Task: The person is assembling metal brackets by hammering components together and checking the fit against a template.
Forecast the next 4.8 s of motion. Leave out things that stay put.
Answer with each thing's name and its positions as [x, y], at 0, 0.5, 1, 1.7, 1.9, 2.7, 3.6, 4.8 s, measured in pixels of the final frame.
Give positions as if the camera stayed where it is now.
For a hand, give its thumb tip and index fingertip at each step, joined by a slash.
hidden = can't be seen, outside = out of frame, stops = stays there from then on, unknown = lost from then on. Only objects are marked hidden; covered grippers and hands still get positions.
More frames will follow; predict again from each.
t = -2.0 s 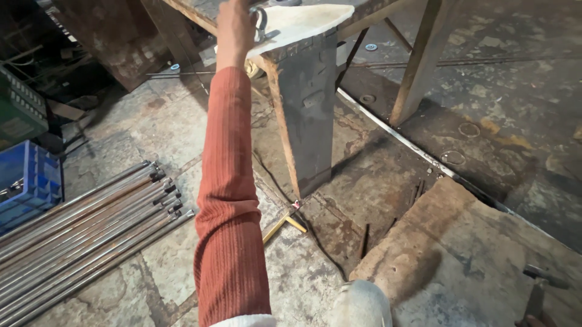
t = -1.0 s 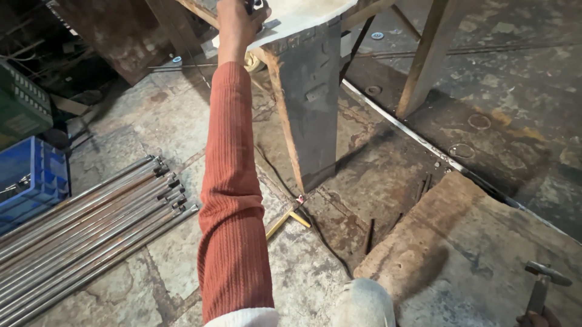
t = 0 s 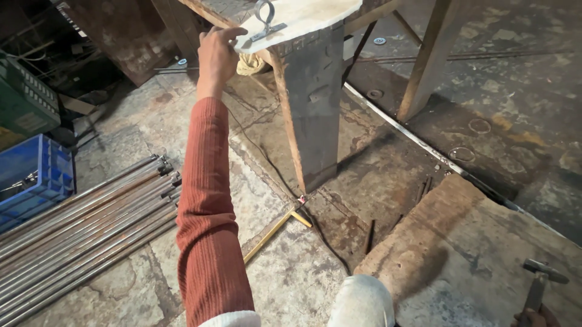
hammer: [537, 288] [536, 285] [536, 284] [535, 286] [534, 287] [535, 292] outside outside
metal ring bracket: [266, 21] [266, 21] [266, 21] [266, 21] [266, 21] [262, 21] [463, 218] [462, 294]
left hand: [227, 46]/[244, 33] [229, 45]/[247, 34] [227, 49]/[247, 35] [231, 48]/[249, 37] [229, 45]/[248, 32] [252, 10]/[264, 7] [469, 219]/[471, 207] [455, 285]/[461, 287]
right hand: [529, 305]/[527, 302] [528, 303]/[525, 303] [526, 302]/[529, 299] [526, 304]/[526, 299] [525, 306]/[529, 297] [531, 309]/[522, 307] outside outside

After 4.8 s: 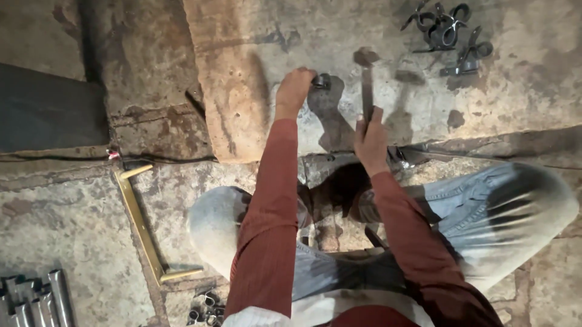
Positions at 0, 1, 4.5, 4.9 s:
hammer: [367, 91] [349, 110] [375, 142] [307, 109]
metal ring bracket: [320, 82] [321, 77] outside [215, 293]
left hand: [308, 85]/[314, 80] [308, 74]/[313, 72] outside [206, 297]/[210, 290]
right hand: [357, 125]/[366, 115] [357, 146]/[362, 129] [362, 161]/[363, 150] [302, 131]/[307, 129]

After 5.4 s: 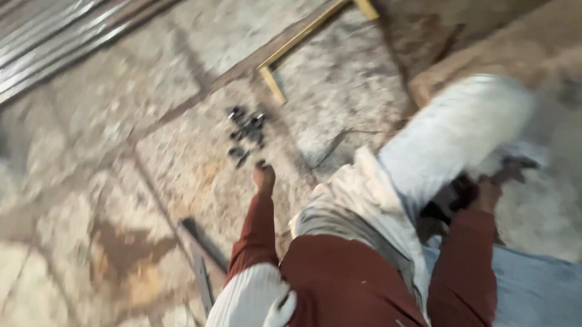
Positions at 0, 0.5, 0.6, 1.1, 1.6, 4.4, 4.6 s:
hammer: [502, 175] outside outside outside outside hidden hidden
metal ring bracket: hidden outside outside outside [554, 282] outside outside
left hand: [252, 169]/[253, 162] [355, 115]/[365, 103] [479, 102]/[504, 95] outside [569, 296]/outside outside outside
right hand: [465, 178]/[472, 176] [561, 241]/[564, 234] outside outside outside unknown

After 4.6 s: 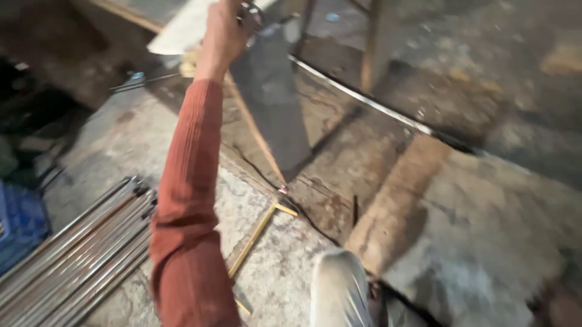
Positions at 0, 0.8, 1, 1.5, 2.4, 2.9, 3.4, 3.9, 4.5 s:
hammer: hidden [504, 276] [491, 265] [517, 304] [472, 285] [470, 289] [470, 288] [450, 253] [452, 263]
metal ring bracket: [251, 15] [423, 234] [429, 238] [431, 240] [433, 240] [431, 230] [429, 239] [423, 234] [424, 238]
left hand: [259, 20]/[252, 6] [419, 232]/[428, 220] [425, 237]/[431, 226] [426, 239]/[429, 231] [428, 237]/[433, 230] [429, 232]/[431, 226] [432, 242]/[425, 237] [418, 233]/[424, 230] [417, 233]/[422, 231]
right hand: [561, 270]/[558, 272] [487, 284]/[490, 288] [474, 281]/[484, 283] [478, 283]/[483, 285] [459, 293]/[463, 300] [455, 296]/[460, 303] [455, 295]/[458, 302] [448, 271]/[455, 276] [445, 282]/[454, 286]

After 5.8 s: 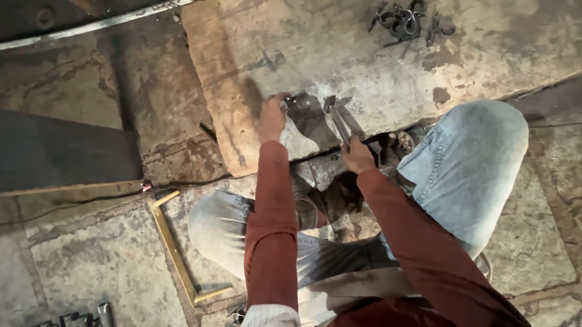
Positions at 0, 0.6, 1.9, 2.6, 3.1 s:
hammer: [339, 124] [334, 125] [321, 92] [315, 84] [317, 102]
right hand: [342, 144]/[351, 144] [337, 143]/[347, 143] [320, 113]/[329, 107] [320, 107]/[330, 103] [322, 119]/[332, 116]

